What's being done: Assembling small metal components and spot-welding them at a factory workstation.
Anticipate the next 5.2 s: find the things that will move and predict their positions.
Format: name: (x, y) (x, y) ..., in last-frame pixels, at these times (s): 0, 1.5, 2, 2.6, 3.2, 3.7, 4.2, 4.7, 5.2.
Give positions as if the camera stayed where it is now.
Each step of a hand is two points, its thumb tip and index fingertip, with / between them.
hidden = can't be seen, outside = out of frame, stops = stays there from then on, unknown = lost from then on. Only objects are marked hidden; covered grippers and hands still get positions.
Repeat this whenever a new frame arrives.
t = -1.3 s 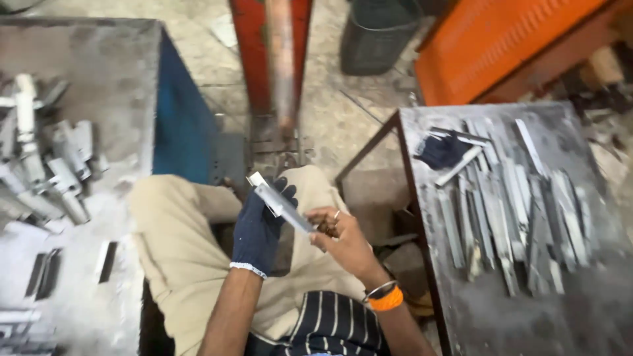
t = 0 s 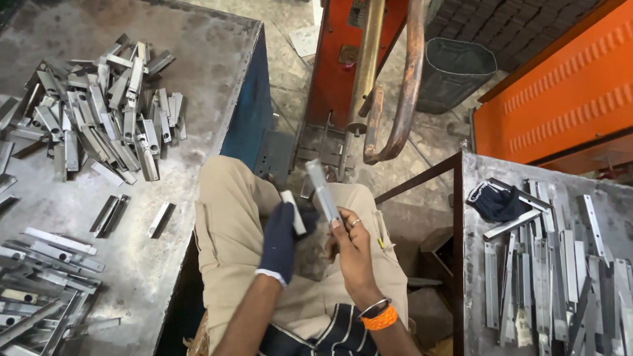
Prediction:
long metal strip: (323, 195) (314, 204) (315, 201) (316, 199) (321, 197) (335, 197) (385, 178) (389, 181) (388, 185)
short metal channel: (294, 213) (306, 191) (308, 184) (310, 182) (316, 181) (331, 179) (382, 158) stops
left hand: (288, 205)/(301, 206) (316, 213)/(331, 215) (308, 200)/(331, 201) (311, 204)/(324, 208) (316, 205)/(328, 210) (330, 202)/(351, 200) (373, 172)/(393, 175) stops
right hand: (335, 222)/(329, 213) (325, 232)/(325, 222) (325, 231)/(326, 215) (325, 230)/(327, 220) (328, 228)/(330, 221) (339, 233)/(343, 228) (377, 207)/(383, 202) (380, 215)/(387, 207) (370, 232)/(387, 199)

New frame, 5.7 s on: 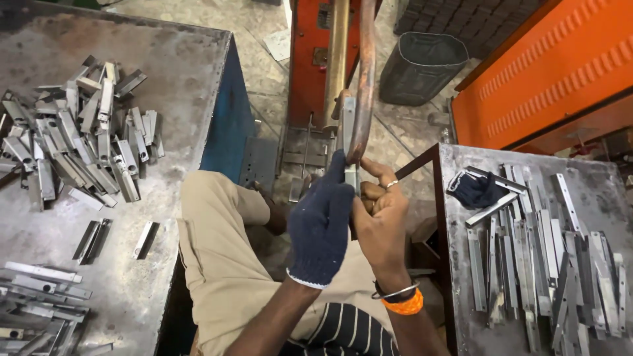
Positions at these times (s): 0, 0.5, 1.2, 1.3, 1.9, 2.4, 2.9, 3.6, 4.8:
long metal strip: (349, 146) (350, 156) (199, 220) (155, 227) outside hidden hidden hidden hidden
short metal channel: (347, 121) (349, 128) (183, 201) (146, 217) outside hidden hidden hidden hidden
short metal channel: (145, 240) (145, 240) (145, 240) (145, 240) (141, 241) (237, 198) (340, 224) (337, 228) (300, 215)
long metal strip: hidden hidden hidden hidden hidden hidden hidden (478, 264) (317, 205)
left hand: (343, 191)/(346, 188) (347, 206)/(348, 186) (197, 206)/(214, 201) (157, 226)/(182, 228) (146, 247)/(133, 245) (230, 214)/(220, 210) (351, 229)/(347, 204) (335, 218)/(345, 212) (290, 210)/(301, 201)
right hand: (350, 195)/(360, 161) (346, 203)/(362, 171) (236, 243)/(234, 227) (215, 260)/(211, 244) (200, 277)/(196, 265) (254, 195)/(251, 190) (375, 197)/(375, 196) (470, 266)/(471, 263) (334, 231)/(333, 217)

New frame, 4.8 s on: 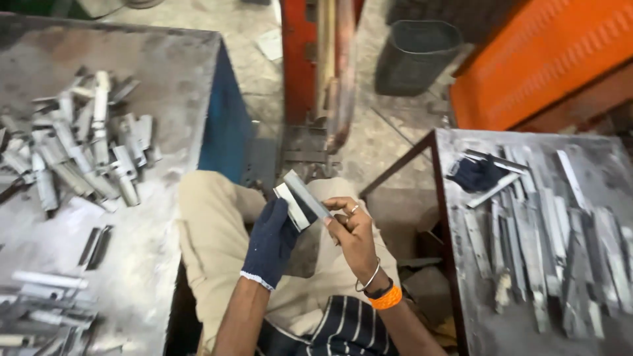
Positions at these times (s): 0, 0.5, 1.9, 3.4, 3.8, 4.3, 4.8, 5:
short metal channel: (291, 207) (272, 189) (282, 184) (331, 153) (323, 137) (325, 102) (327, 117) (331, 123)
long metal strip: (308, 196) (284, 199) (292, 198) (338, 170) (330, 161) (330, 128) (333, 150) (335, 151)
left hand: (280, 202)/(291, 192) (276, 199)/(288, 196) (283, 201)/(302, 202) (324, 163)/(345, 164) (317, 156)/(328, 154) (324, 168)/(318, 141) (332, 194)/(322, 161) (332, 191)/(323, 159)
right hand: (326, 221)/(324, 207) (298, 226)/(295, 206) (303, 230)/(302, 209) (341, 196)/(342, 186) (328, 201)/(338, 166) (331, 171)/(338, 140) (337, 191)/(344, 164) (339, 190)/(347, 166)

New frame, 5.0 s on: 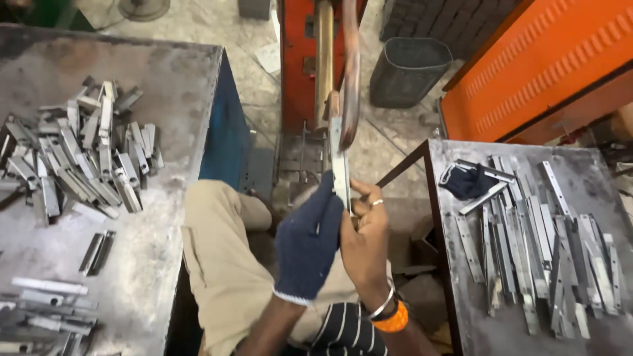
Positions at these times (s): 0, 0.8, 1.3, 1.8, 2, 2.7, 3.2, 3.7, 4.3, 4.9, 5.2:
short metal channel: hidden hidden (90, 254) (108, 248) (107, 248) (116, 249) (118, 262) (135, 250) (300, 201) (350, 215) (337, 214)
long metal strip: (469, 248) hidden hidden hidden hidden hidden hidden hidden hidden (460, 236) (459, 242)
short metal channel: hidden (23, 285) (23, 285) (23, 285) (23, 285) (107, 252) (140, 246) stops
left hand: (336, 205)/(327, 173) (8, 325)/(43, 291) (93, 258)/(87, 259) (103, 246)/(97, 254) (79, 249)/(76, 251) (119, 252)/(112, 251) (131, 263)/(112, 263) (133, 254)/(131, 264) (307, 209)/(300, 202) (351, 210)/(358, 203) (346, 210)/(347, 205)
right hand: (342, 203)/(350, 179) (183, 309)/(179, 293) (181, 300)/(177, 287) (186, 299)/(181, 287) (189, 298)/(185, 286) (170, 290)/(166, 281) (161, 272)/(159, 267) (157, 267)/(153, 262) (312, 206)/(315, 209) (468, 245)/(478, 244) (464, 243)/(466, 247)

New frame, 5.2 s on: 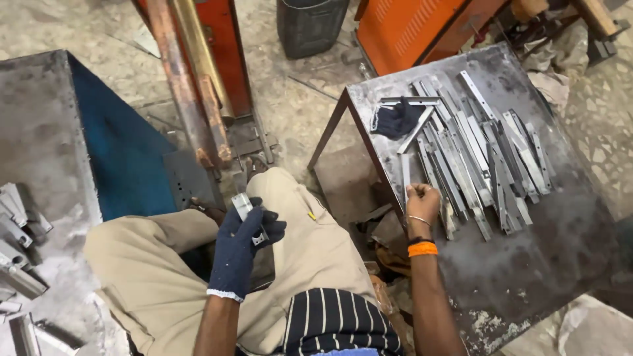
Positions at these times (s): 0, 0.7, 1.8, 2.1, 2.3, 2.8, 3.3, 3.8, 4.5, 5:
short metal channel: (249, 219) (262, 219) (198, 204) (187, 205) (181, 207) (171, 202) (184, 197) (196, 193) (205, 191) (189, 196)
long metal strip: (407, 183) (354, 150) (214, 215) (203, 214) (196, 217) (188, 215) (201, 210) (210, 206) (219, 205) (206, 211)
left hand: (256, 212)/(260, 203) (268, 215)/(274, 207) (195, 224)/(215, 215) (212, 241)/(204, 221) (194, 226)/(211, 213) (177, 222)/(197, 201) (195, 220)/(213, 208) (206, 219)/(228, 210) (221, 230)/(224, 209) (197, 218)/(217, 201)
right hand: (408, 185)/(411, 188) (391, 146)/(366, 148) (229, 232)/(225, 209) (217, 237)/(211, 215) (216, 244)/(204, 216) (220, 242)/(213, 223) (231, 238)/(225, 222) (241, 235)/(235, 221) (242, 235)/(236, 223) (235, 243)/(227, 223)

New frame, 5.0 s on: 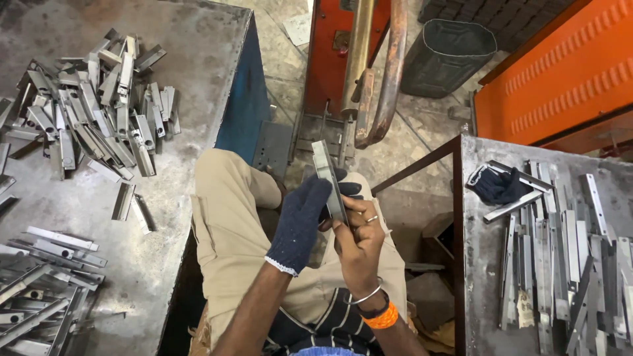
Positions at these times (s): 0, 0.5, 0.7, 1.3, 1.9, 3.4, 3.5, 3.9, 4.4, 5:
short metal channel: (323, 164) (323, 164) (326, 163) (346, 161) (370, 152) (364, 99) (364, 102) (348, 110) (133, 207) hidden
long metal strip: (329, 183) (329, 182) (332, 181) (350, 180) (374, 170) (363, 127) (364, 129) (349, 138) (143, 223) hidden
left hand: (325, 184)/(341, 180) (326, 186)/(340, 183) (329, 187)/(343, 182) (347, 187)/(365, 179) (367, 159)/(388, 162) (364, 180)/(351, 142) (365, 182)/(352, 144) (341, 186)/(335, 174) (134, 226)/(145, 225) (112, 213)/(104, 214)
right hand: (337, 221)/(340, 201) (339, 214)/(341, 202) (340, 213)/(343, 203) (356, 217)/(359, 205) (376, 197)/(377, 190) (354, 176)/(368, 146) (356, 178)/(372, 148) (347, 190)/(359, 160) (212, 256)/(217, 243) (216, 253)/(216, 242)

